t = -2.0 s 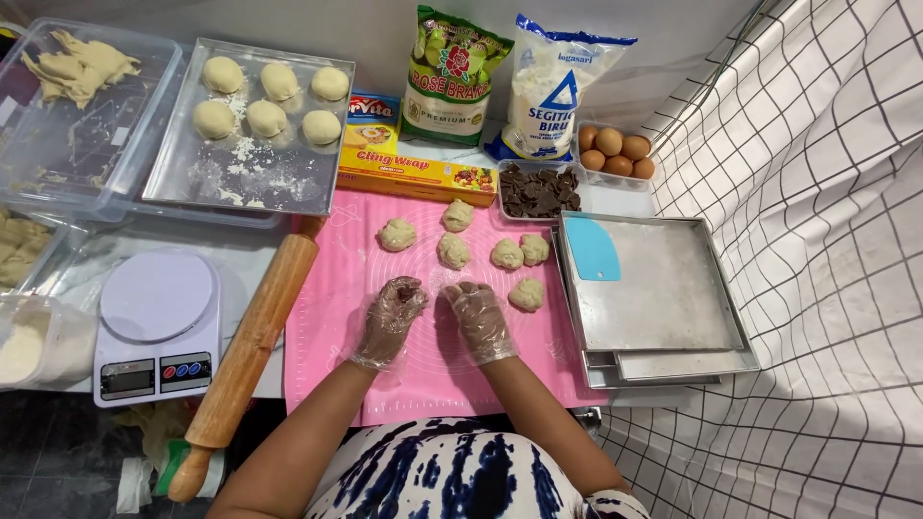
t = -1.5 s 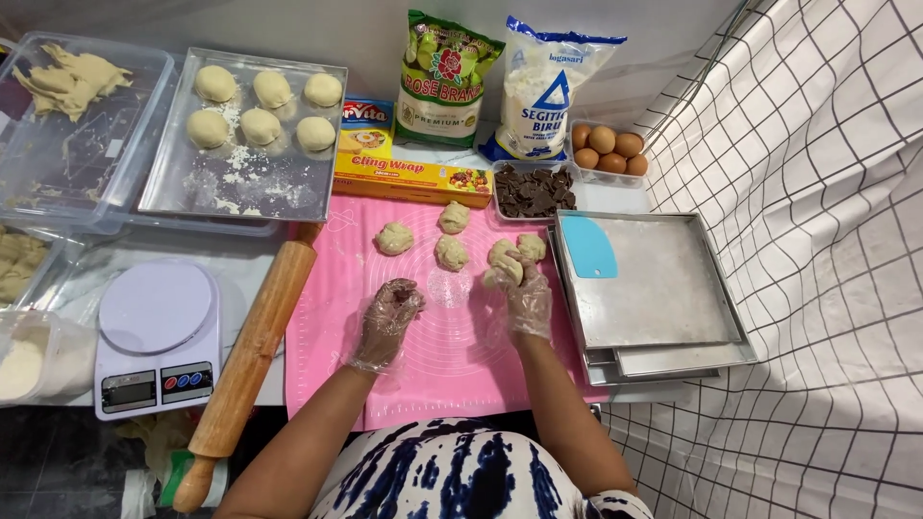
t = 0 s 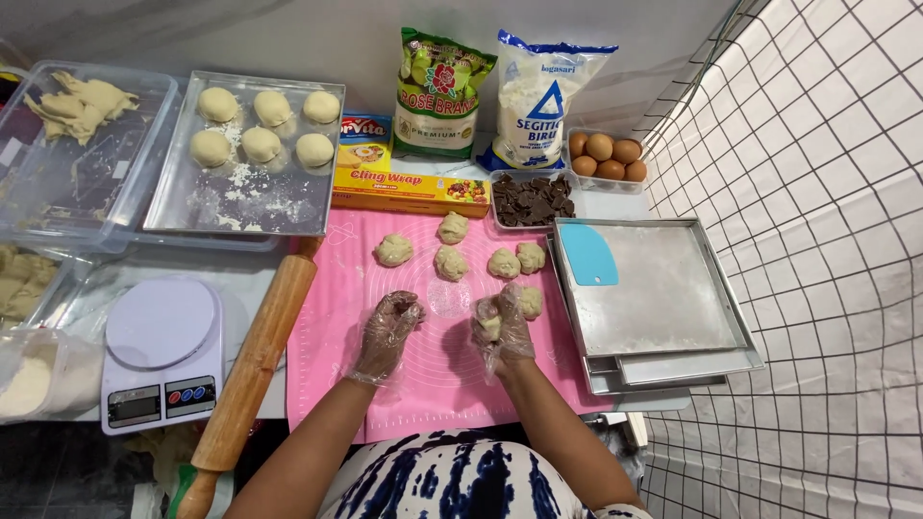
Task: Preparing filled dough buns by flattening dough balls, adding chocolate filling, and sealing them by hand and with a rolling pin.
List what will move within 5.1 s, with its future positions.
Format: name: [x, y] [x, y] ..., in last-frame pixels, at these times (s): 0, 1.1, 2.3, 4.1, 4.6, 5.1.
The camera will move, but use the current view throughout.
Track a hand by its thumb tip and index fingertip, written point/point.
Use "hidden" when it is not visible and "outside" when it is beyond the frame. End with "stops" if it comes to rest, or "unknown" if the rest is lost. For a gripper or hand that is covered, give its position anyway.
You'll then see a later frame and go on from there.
small pale dough ball: [490, 327] [485, 332] hidden [433, 350] [390, 357] [426, 354]
left hand: [414, 313]/[409, 295] [415, 309]/[411, 292] [433, 343]/[440, 326] [399, 344]/[431, 324] [361, 319]/[406, 296] [357, 300]/[397, 282]
right hand: [501, 291]/[497, 317] [492, 302]/[485, 291] [458, 333]/[449, 305] [488, 305]/[443, 287] [402, 377]/[408, 318] [409, 371]/[400, 357]

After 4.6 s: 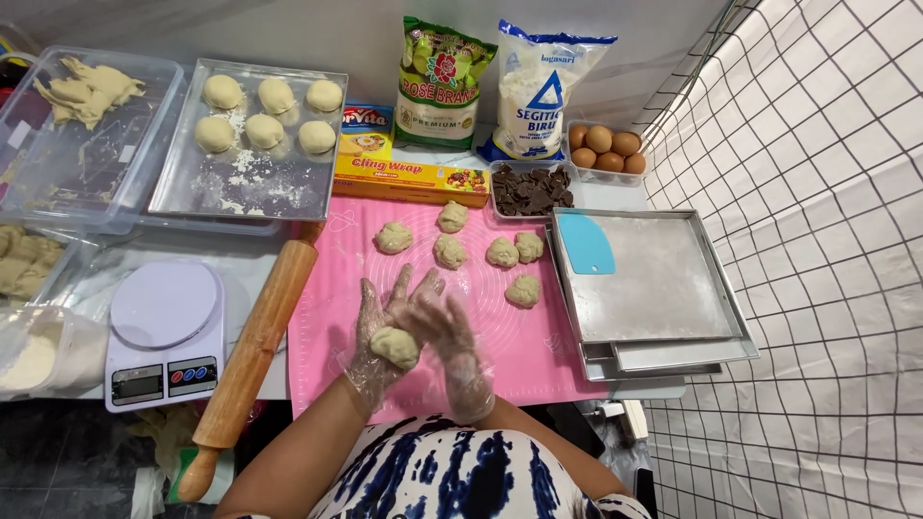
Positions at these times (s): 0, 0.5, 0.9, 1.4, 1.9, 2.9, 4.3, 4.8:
small pale dough ball: [394, 346] [429, 344] [451, 321] [452, 328] [452, 333] [447, 323] hidden hidden
left hand: [365, 308]/[410, 286] [361, 289]/[401, 272] [371, 306]/[380, 278] [390, 317]/[387, 294] [410, 322]/[401, 297] [484, 386]/[490, 378] [372, 308]/[360, 300] [371, 302]/[362, 290]
right hand: [406, 362]/[412, 303] [412, 359]/[404, 345] [490, 323]/[473, 297] [394, 331]/[412, 276] [454, 323]/[466, 291] [523, 291]/[542, 244] [397, 352]/[393, 300] [464, 355]/[461, 328]

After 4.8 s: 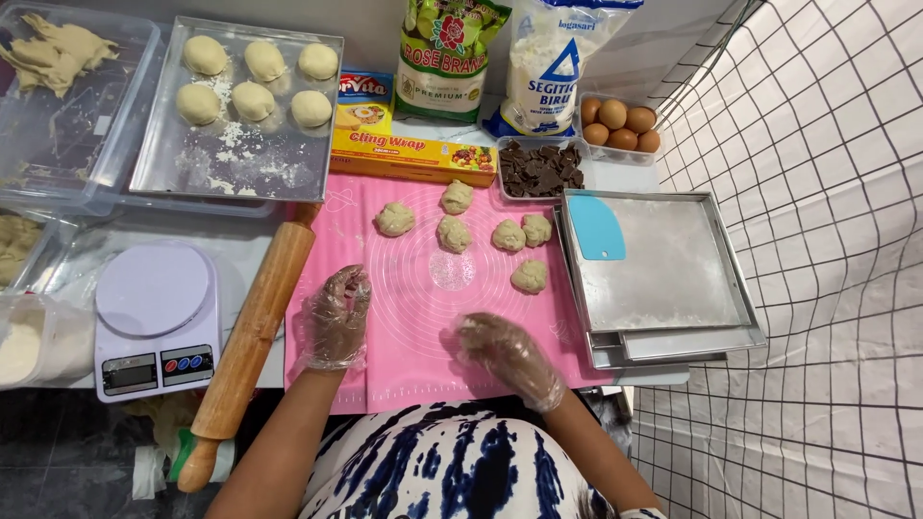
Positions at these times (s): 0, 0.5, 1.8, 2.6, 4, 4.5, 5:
left hand: [363, 287]/[354, 274] [366, 286]/[357, 275] [358, 291]/[350, 281] [366, 294]/[358, 285] [370, 285]/[362, 276] [366, 285]/[365, 293] [365, 282]/[357, 267]
right hand: [460, 345]/[457, 316] [442, 270]/[444, 250] [377, 355]/[367, 296] [374, 327]/[369, 274] [453, 271]/[462, 226] [403, 362]/[407, 293] [404, 301]/[418, 243]

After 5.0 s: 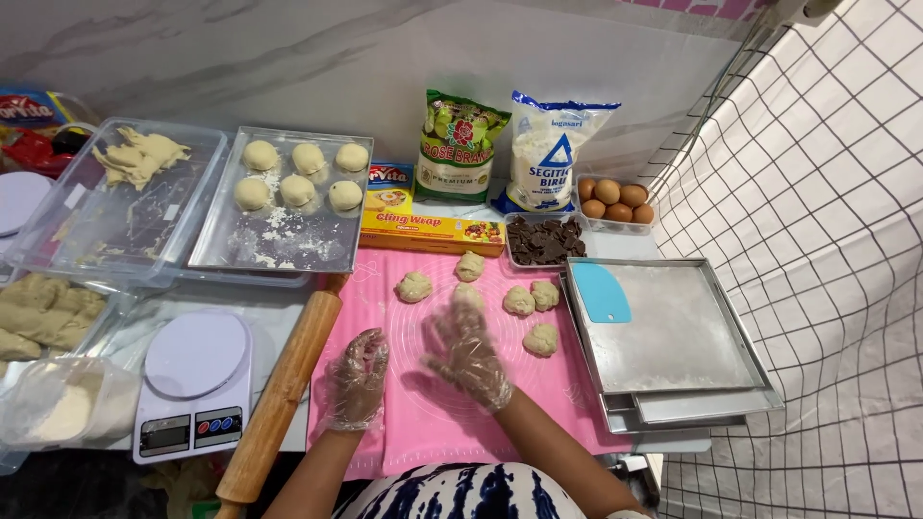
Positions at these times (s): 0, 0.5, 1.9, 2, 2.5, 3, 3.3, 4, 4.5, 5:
left hand: [383, 350]/[376, 335] [212, 161]/[170, 174] [374, 327]/[365, 304] stops
right hand: [419, 366]/[432, 312] [430, 391]/[435, 338] [424, 452]/[419, 387] [441, 427]/[453, 368] [373, 416]/[380, 352] [447, 362]/[459, 312] [385, 391]/[389, 328] [416, 357]/[433, 299] [441, 409]/[457, 351] [394, 403]/[397, 337]

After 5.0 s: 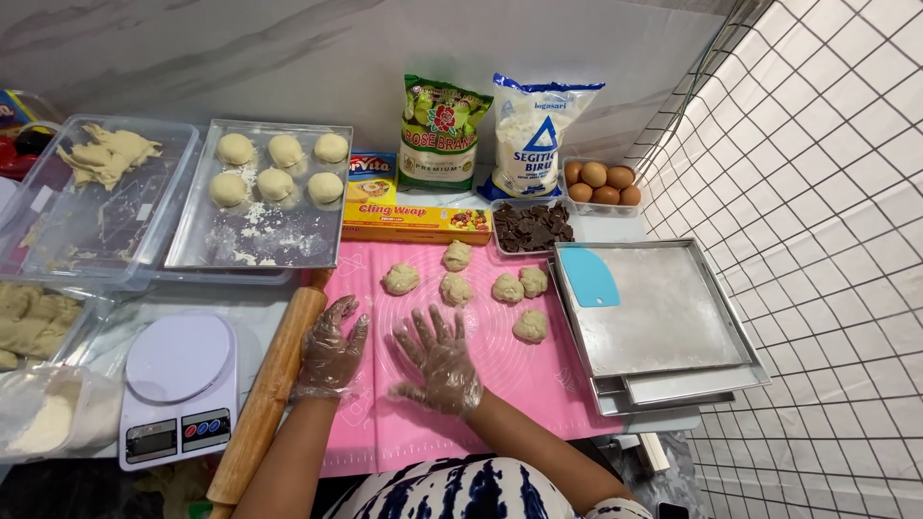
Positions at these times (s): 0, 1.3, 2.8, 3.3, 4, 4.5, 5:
right hand: [385, 394]/[386, 328] [442, 345]/[457, 298] [429, 385]/[450, 331] [376, 411]/[375, 345] [393, 346]/[407, 288] [432, 405]/[437, 349] [375, 378]/[375, 318]

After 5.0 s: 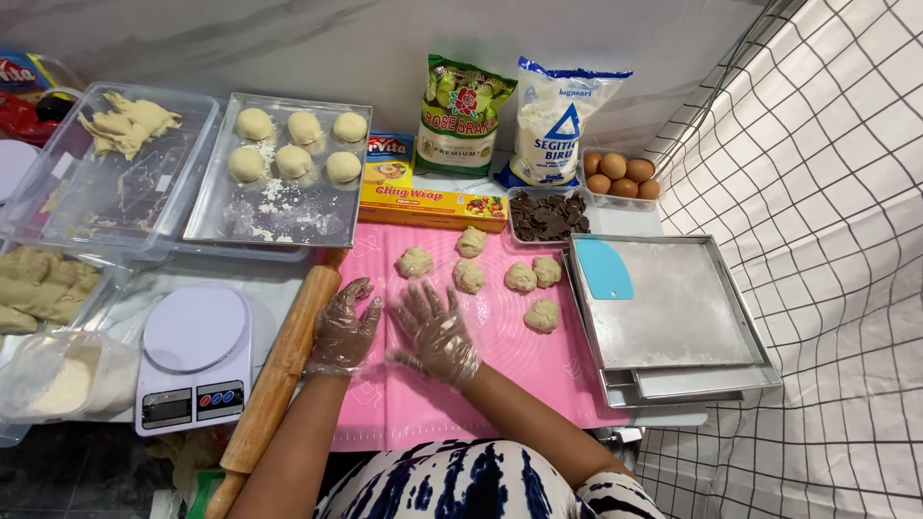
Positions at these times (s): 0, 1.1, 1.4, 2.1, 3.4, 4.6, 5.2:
right hand: [387, 356]/[390, 297] [398, 406]/[411, 330] [443, 365]/[459, 310] [414, 409]/[418, 339] [447, 311]/[463, 268] [399, 357]/[414, 297] [443, 320]/[455, 275]

